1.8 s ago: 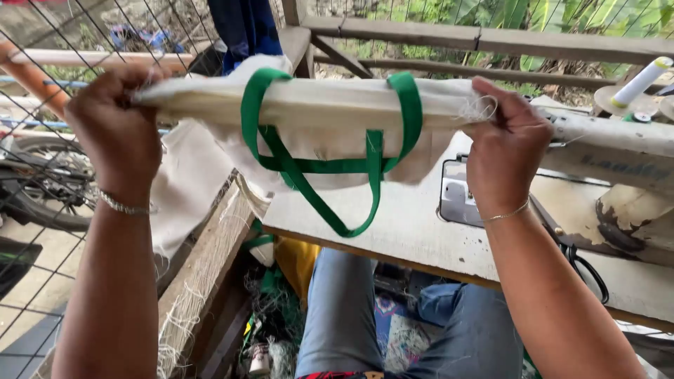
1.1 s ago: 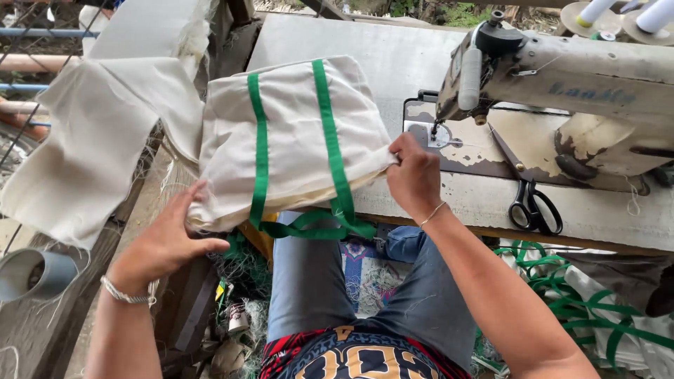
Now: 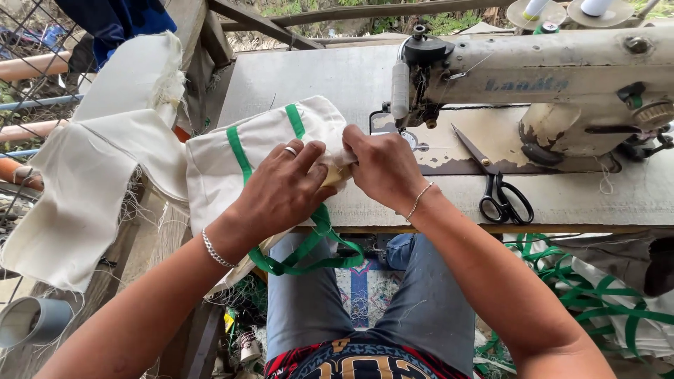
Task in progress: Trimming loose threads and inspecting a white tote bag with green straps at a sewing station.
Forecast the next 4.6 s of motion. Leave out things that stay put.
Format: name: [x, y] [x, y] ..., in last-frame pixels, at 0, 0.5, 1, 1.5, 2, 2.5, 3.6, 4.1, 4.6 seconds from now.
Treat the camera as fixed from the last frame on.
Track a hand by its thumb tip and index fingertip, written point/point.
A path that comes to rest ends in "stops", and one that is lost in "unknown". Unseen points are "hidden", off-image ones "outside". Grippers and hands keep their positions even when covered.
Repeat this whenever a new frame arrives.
white tote bag with green straps: [258, 168] [266, 197] [254, 187] [251, 163] [263, 177] [281, 185] [192, 194] [220, 197] [222, 208]
left hand: [340, 185]/[326, 168] [311, 145]/[308, 151] [291, 60]/[243, 91] [170, 71]/[174, 68] [223, 111]/[226, 112] [269, 117]/[244, 124] [98, 94]/[77, 108] [164, 80]/[145, 87] [168, 85]/[147, 89]
right hand: [359, 157]/[353, 149] [339, 139]/[342, 121] [310, 55]/[315, 54] [218, 84]/[188, 57] [301, 140]/[275, 97] [310, 206]/[344, 176] [245, 92]/[242, 91] [243, 159]/[247, 147] [275, 171]/[281, 156]

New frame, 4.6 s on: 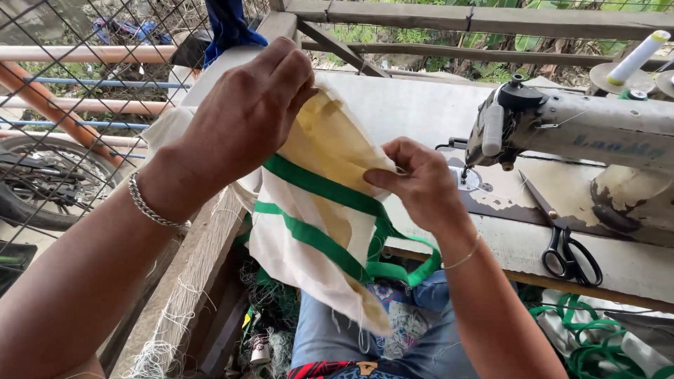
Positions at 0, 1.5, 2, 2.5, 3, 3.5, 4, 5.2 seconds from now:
white tote bag with green straps: [321, 200] [312, 210] [350, 195] [358, 183] [361, 182] [359, 167] [366, 143] [322, 192]
black-handled scissors: [558, 226] [558, 226] [558, 226] [558, 226] [558, 226] [558, 226] [558, 226] [535, 271]
left hand: [315, 87]/[303, 86] [234, 91]/[232, 72] [446, 178]/[443, 173] [449, 167]/[440, 161] [456, 165]/[442, 160] [438, 156]/[442, 144] [460, 127]/[451, 129] [412, 216]/[410, 198]
right hand: [366, 177]/[374, 165] [358, 200]/[356, 202] [462, 227]/[462, 223] [457, 222]/[455, 225] [464, 223]/[462, 227] [454, 219]/[459, 220] [461, 197]/[464, 183] [551, 296]/[548, 279]

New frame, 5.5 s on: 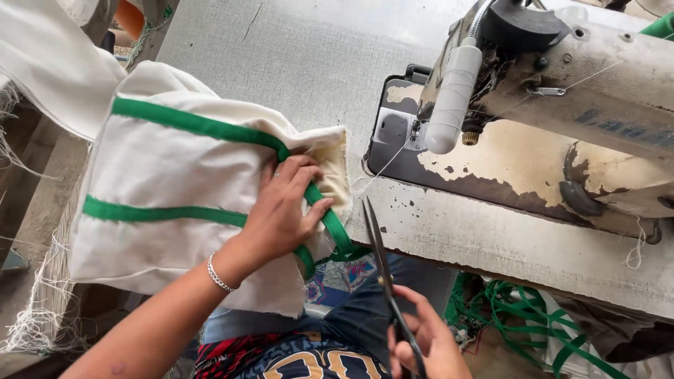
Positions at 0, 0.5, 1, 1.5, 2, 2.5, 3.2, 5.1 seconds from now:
white tote bag with green straps: [200, 184] [199, 189] [192, 188] [194, 189] [268, 64] [302, 86] [282, 84] [271, 98]
black-handled scissors: [389, 290] [368, 268] [349, 251] [406, 261] [542, 221] [546, 228] [546, 228] [290, 281]
left hand: [331, 202]/[322, 177] [328, 213]/[318, 188] [320, 228]/[313, 200] [316, 236]/[315, 199] [355, 132]/[348, 138] [217, 176]/[219, 132] [149, 91]/[151, 87] [157, 196]/[160, 205]
right hand: [392, 345]/[391, 289] [361, 303]/[370, 270] [340, 282]/[353, 254] [398, 289]/[411, 258] [521, 264]/[545, 239] [396, 175]/[403, 143] [396, 153]/[403, 156] [324, 327]/[328, 319]

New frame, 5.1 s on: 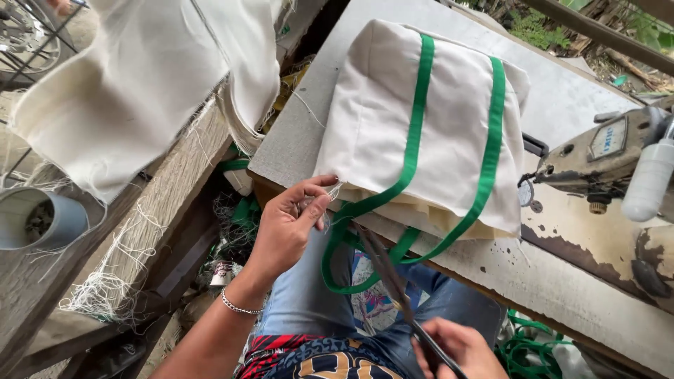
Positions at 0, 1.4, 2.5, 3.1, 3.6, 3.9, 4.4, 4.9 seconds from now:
white tote bag with green straps: [427, 137] [432, 134] [436, 192] [445, 201] [422, 194] [425, 200] [425, 197] [457, 169]
black-handled scissors: [400, 300] hidden [488, 305] [549, 266] [529, 279] [539, 295] [541, 309] [585, 312]
left hand: [327, 199]/[329, 207] [415, 60]/[413, 64] [484, 124]/[490, 109] [544, 120]/[530, 128] [522, 115]/[521, 113] outside [529, 109]/[527, 113] outside

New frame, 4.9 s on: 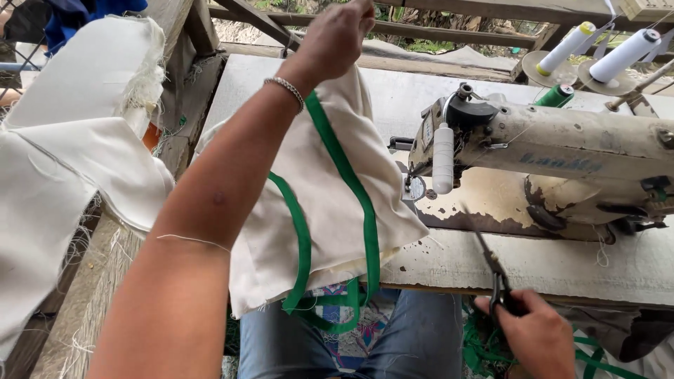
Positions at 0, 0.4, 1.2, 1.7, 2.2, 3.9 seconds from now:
white tote bag with green straps: [321, 195] [341, 189] [310, 254] [258, 156] [298, 176] [297, 188]
black-handled scissors: [495, 268] [493, 235] stops
left hand: [371, 19]/[370, 31] [355, 18]/[356, 45] [208, 269]/[225, 214] [213, 69]/[180, 29] [307, 277]/[308, 274] [236, 360]/[228, 356]
right hand: [478, 302]/[503, 302] [484, 273]/[515, 252] [351, 274]/[357, 241] [289, 198]/[278, 187] [356, 225]/[346, 204] [352, 248]/[356, 222]

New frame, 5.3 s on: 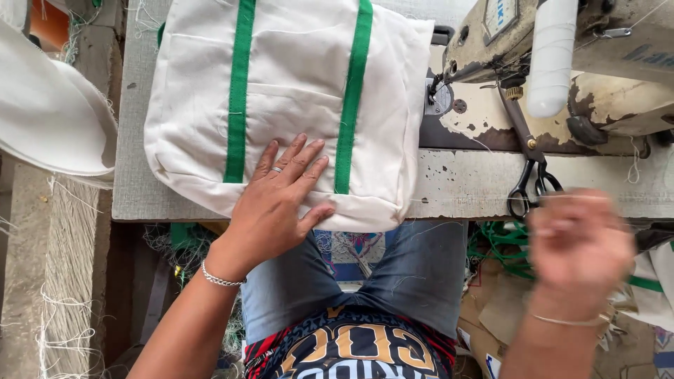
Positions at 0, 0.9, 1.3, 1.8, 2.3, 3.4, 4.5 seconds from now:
white tote bag with green straps: [293, 105] [293, 105] [293, 105] [293, 105] [293, 105] [303, 134] [298, 139]
black-handled scissors: [533, 156] [533, 156] [533, 156] [533, 156] [533, 156] [532, 156] [550, 220]
left hand: [333, 206]/[327, 157] [330, 216]/[317, 151] [329, 216]/[318, 157] [329, 216]/[320, 158] [333, 220]/[328, 164] [312, 209]/[316, 180] [297, 172]/[306, 182]
right hand: [576, 210]/[581, 209] [503, 187]/[491, 195] [351, 184]/[358, 190] [388, 163]/[389, 153] [377, 119]/[369, 103] [512, 198]/[525, 179] [528, 261]/[570, 220]

